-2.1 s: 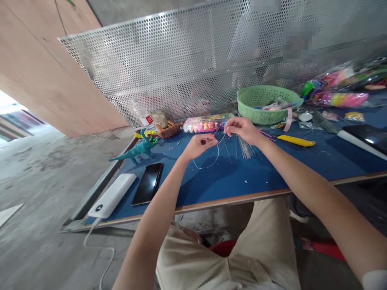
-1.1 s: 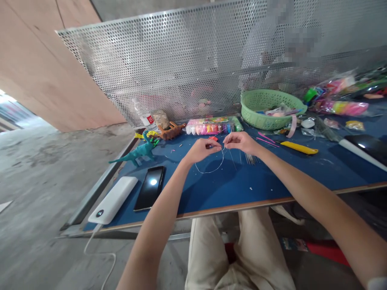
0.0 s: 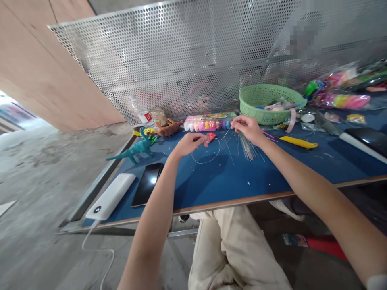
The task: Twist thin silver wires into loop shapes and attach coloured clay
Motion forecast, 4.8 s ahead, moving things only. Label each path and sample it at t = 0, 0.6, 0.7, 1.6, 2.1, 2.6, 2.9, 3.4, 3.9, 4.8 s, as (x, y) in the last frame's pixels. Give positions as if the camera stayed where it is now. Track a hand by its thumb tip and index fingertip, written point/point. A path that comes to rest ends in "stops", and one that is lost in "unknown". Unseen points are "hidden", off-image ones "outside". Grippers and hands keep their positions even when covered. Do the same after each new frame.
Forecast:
thin silver wire loop: (207, 148) (214, 137) (217, 137) (216, 144) (226, 144) (222, 147) (221, 147) (221, 153) (217, 156) (219, 159)
left hand: (208, 139)/(209, 143) (205, 130)/(206, 129) (208, 131)/(209, 130) (207, 130)/(208, 132) (216, 135)/(215, 137) (217, 135)/(216, 136) (218, 132)/(218, 134) (219, 134)/(217, 138) (223, 139)/(220, 143) (228, 137)/(222, 142)
right hand: (231, 124)/(232, 125) (225, 129)/(221, 134) (225, 130)/(222, 134) (222, 136)/(218, 134) (224, 130)/(220, 130) (223, 134)/(222, 141) (222, 135)/(222, 143) (222, 138)/(221, 145) (223, 133)/(222, 137) (239, 115)/(236, 122)

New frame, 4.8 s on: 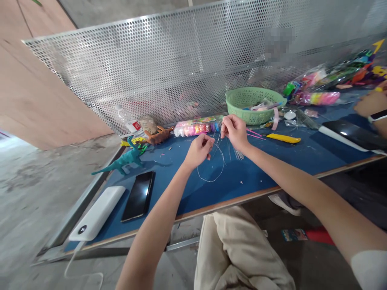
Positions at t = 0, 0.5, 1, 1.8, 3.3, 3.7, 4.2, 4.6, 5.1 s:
thin silver wire loop: (210, 161) (216, 151) (216, 147) (216, 152) (204, 151) (203, 153) (205, 149) (205, 146) (208, 147)
left hand: (216, 139)/(212, 144) (208, 133)/(208, 138) (206, 135)/(206, 137) (205, 138)/(206, 141) (207, 145)/(208, 144) (205, 146)/(207, 145) (205, 145)/(207, 143) (205, 139)/(205, 138) (207, 139)/(208, 137)
right hand: (224, 117)/(223, 124) (213, 133)/(214, 136) (211, 137)/(213, 140) (210, 138)/(210, 142) (213, 139)/(210, 141) (211, 141)/(210, 143) (211, 141)/(210, 143) (213, 129)/(215, 117) (208, 134)/(211, 136)

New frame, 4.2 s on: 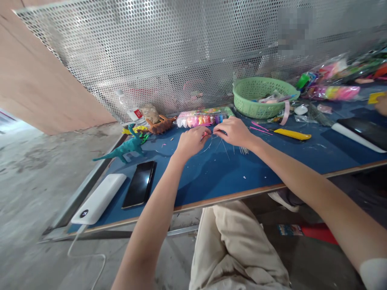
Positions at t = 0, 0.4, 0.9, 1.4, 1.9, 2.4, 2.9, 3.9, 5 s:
thin silver wire loop: (207, 141) (208, 137) (212, 138) (213, 140) (212, 141) (211, 142) (210, 142) (223, 137) (214, 126)
left hand: (208, 136)/(210, 134) (208, 129)/(208, 128) (210, 131)/(212, 129) (211, 130)/(211, 130) (212, 130)/(211, 132) (213, 131)/(213, 126) (211, 129)/(212, 128) (206, 121)/(205, 117) (209, 132)/(211, 136)
right hand: (214, 133)/(214, 135) (218, 119)/(221, 107) (213, 125)/(215, 127) (215, 125)/(217, 126) (215, 126)/(217, 127) (216, 123)/(217, 125) (215, 127)/(217, 127) (217, 124)/(217, 127) (221, 125)/(214, 119)

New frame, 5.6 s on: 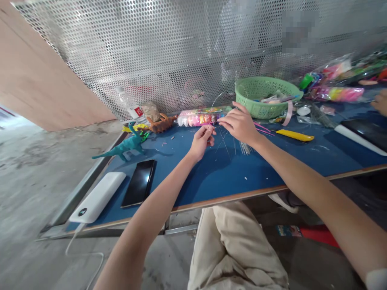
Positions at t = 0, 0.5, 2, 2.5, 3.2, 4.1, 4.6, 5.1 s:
thin silver wire loop: (218, 117) (218, 118) (219, 132) (220, 134) (218, 131) (217, 125) (220, 113) (218, 112)
left hand: (214, 128)/(214, 132) (216, 128)/(216, 132) (221, 133)/(217, 133) (217, 137)/(218, 136) (212, 134)/(211, 139) (216, 131)/(213, 134) (215, 128)/(212, 132) unknown
right hand: (222, 122)/(217, 122) (221, 125)/(215, 126) (221, 129)/(219, 131) (225, 129)/(224, 131) (226, 129)/(225, 132) (222, 128)/(222, 126) (223, 123)/(222, 125) (222, 125)/(217, 128)

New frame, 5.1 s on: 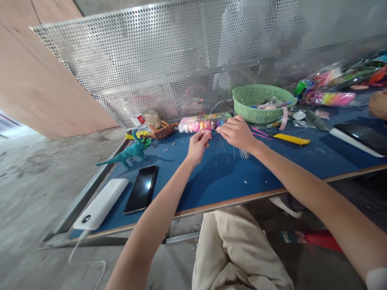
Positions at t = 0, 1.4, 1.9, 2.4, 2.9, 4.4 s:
thin silver wire loop: (217, 118) (215, 117) (214, 119) (215, 126) (216, 128) (214, 139)

